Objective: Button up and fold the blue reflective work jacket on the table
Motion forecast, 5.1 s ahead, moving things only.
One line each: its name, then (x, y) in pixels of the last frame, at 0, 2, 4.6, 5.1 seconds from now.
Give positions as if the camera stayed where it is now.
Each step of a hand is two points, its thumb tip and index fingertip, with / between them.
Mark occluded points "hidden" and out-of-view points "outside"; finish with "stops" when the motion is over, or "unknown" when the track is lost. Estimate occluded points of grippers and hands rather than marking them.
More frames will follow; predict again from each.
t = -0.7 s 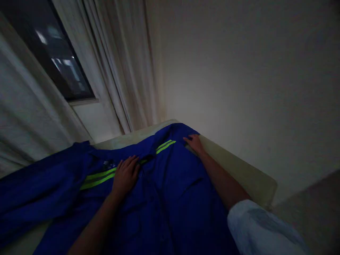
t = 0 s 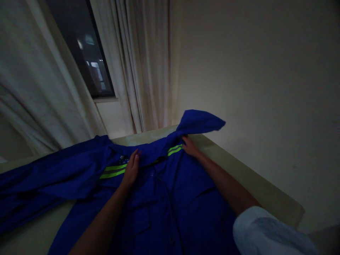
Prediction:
blue reflective work jacket: (159, 195) (156, 200) (186, 174) (190, 170)
right hand: (183, 143)/(179, 136) (185, 154)/(180, 148) (192, 148)/(192, 143) (187, 197)/(183, 178)

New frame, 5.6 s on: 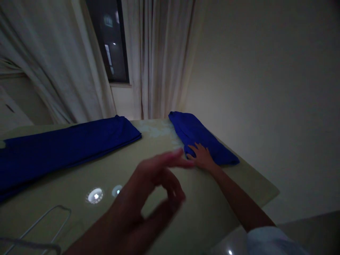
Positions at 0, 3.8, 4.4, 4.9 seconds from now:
blue reflective work jacket: (201, 138) (187, 118) stops
blue reflective work jacket with stains: hidden (158, 172) (150, 170) (161, 173)
left hand: (158, 171)/(155, 153) (150, 191)/(153, 173) stops
right hand: (192, 152)/(190, 144) (211, 117)/(216, 113) (154, 108)/(154, 103) (174, 148)/(170, 141)

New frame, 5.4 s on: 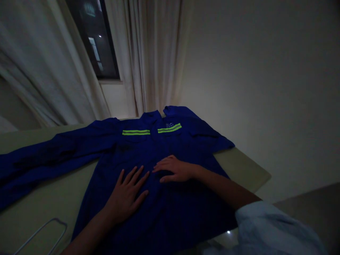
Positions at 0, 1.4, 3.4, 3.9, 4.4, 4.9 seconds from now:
blue reflective work jacket with stains: (157, 174) (153, 167) (161, 167) (158, 160) (155, 163) (163, 164)
left hand: (147, 191)/(150, 173) (146, 138)/(140, 132) unknown
right hand: (161, 183)/(153, 175) (152, 125)/(152, 128) (191, 203)/(187, 196) (154, 128)/(155, 126) (156, 126)/(155, 126) (156, 132)/(156, 129)

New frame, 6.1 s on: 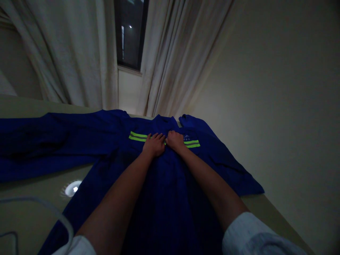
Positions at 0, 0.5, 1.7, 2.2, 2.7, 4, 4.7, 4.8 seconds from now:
blue reflective work jacket with stains: (163, 184) (164, 185) (166, 198) (174, 217) (172, 224) (177, 237) (173, 230) (173, 230)
left hand: (164, 143)/(166, 137) (164, 143)/(166, 136) (166, 142)/(165, 137) outside outside outside outside outside

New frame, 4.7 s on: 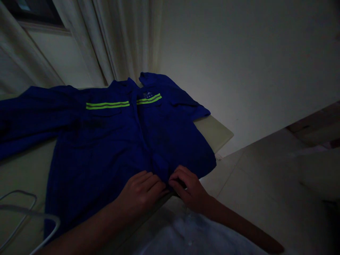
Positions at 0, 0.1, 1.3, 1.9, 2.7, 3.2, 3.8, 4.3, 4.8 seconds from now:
blue reflective work jacket with stains: (135, 143) (136, 143) (133, 146) (132, 149) (130, 150) (129, 150) (131, 150) (135, 149) (136, 149)
left hand: (167, 189)/(162, 191) (166, 188)/(164, 191) (168, 202)/(170, 202) (173, 198)/(167, 201) (171, 203)/(168, 206) (170, 202)/(169, 203) (172, 209)/(167, 214) (172, 206)/(164, 212) (173, 210)/(164, 217)
right hand: (170, 182)/(170, 184) (170, 184)/(170, 185) (164, 188)/(168, 186) (172, 188)/(173, 183) (162, 174)/(159, 172) (166, 178)/(166, 177) (158, 154)/(159, 153) (149, 133)/(150, 132) (145, 114)/(143, 114)

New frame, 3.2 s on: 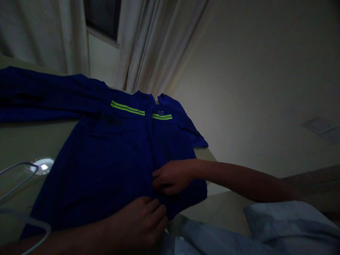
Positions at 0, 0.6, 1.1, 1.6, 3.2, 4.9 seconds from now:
blue reflective work jacket with stains: (138, 154) (139, 154) (142, 155) (142, 155) (142, 150) (145, 148)
left hand: (163, 220)/(161, 221) (164, 228)/(158, 232) (164, 224)/(156, 229) (164, 229)/(154, 234) (161, 212)/(153, 213) (160, 208)/(157, 213)
right hand: (164, 193)/(165, 192) (159, 168)/(160, 167) (156, 145)/(156, 144) (158, 127)/(155, 127) (160, 161)/(166, 162) (167, 212)/(163, 214)

